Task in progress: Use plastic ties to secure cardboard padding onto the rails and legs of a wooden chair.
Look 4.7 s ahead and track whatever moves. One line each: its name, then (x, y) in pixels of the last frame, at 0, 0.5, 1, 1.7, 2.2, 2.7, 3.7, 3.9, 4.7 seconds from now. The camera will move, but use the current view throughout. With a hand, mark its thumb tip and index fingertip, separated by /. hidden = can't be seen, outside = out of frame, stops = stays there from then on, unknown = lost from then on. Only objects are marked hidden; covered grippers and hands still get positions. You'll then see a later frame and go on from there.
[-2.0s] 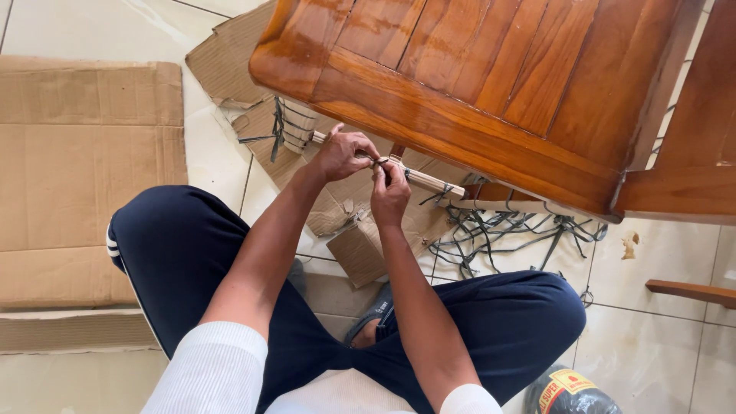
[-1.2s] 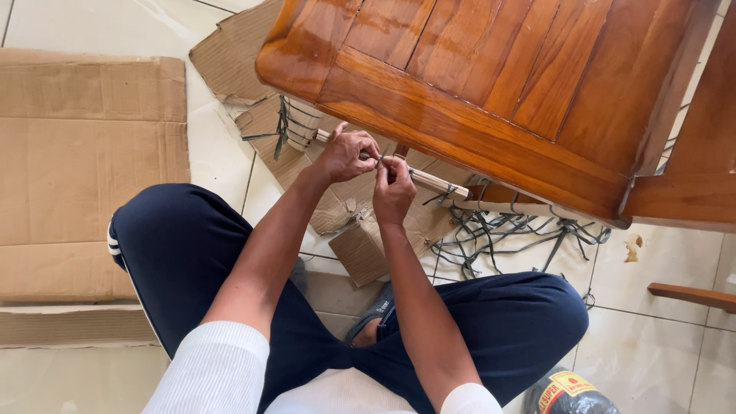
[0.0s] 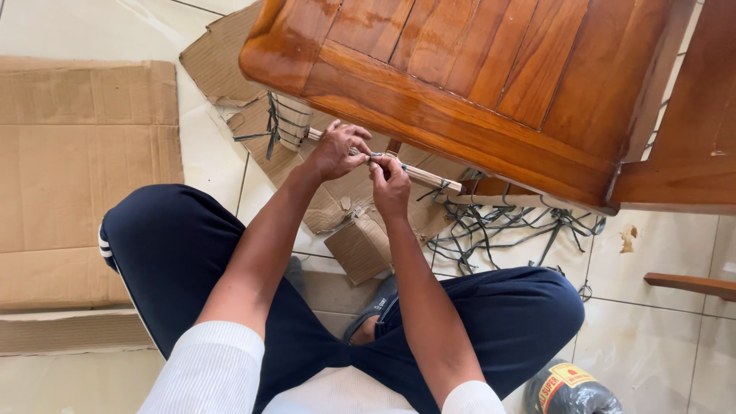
dark green plastic tie: hidden hidden hidden hidden hidden (440, 236) (458, 250) (460, 251) (496, 228)
left hand: (366, 157)/(365, 156) (365, 161)/(367, 159) (366, 159)/(366, 158) (364, 161)/(365, 157) (403, 170)/(392, 159) (438, 246)/(435, 240) (433, 253)/(433, 243) (433, 252)/(434, 242) (483, 228)/(484, 243)
right hand: (374, 163)/(373, 159) (373, 165)/(372, 160) (372, 169)/(373, 167) (371, 183)/(374, 183) (402, 217)/(403, 216) (440, 233)/(446, 232) (469, 267)/(482, 261) (482, 270)/(487, 262) (521, 243)/(510, 225)

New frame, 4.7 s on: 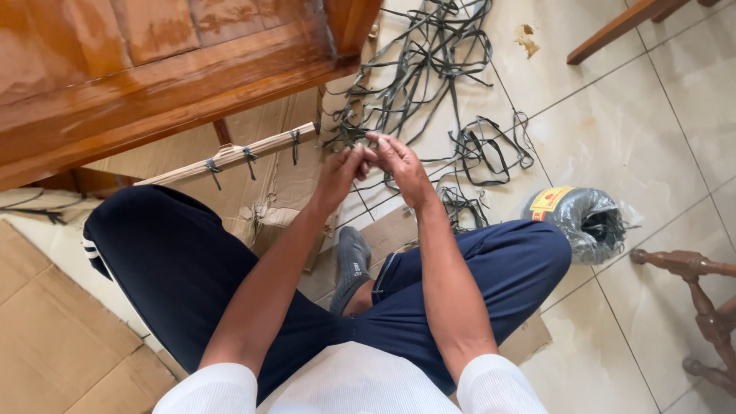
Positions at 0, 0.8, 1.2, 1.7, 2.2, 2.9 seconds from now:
dark green plastic tie: (366, 144) (253, 171) (233, 186) (219, 162) (232, 159) (183, 151)
left hand: (361, 151)/(374, 163) (233, 166)/(241, 161) (158, 139)/(166, 140) (194, 146)/(186, 131) (194, 143)/(193, 139) (173, 150)/(170, 149)
right hand: (384, 142)/(370, 133) (267, 175)/(270, 183) (264, 191)/(268, 196) (225, 164)/(223, 165) (225, 160)/(223, 164) (187, 157)/(191, 156)

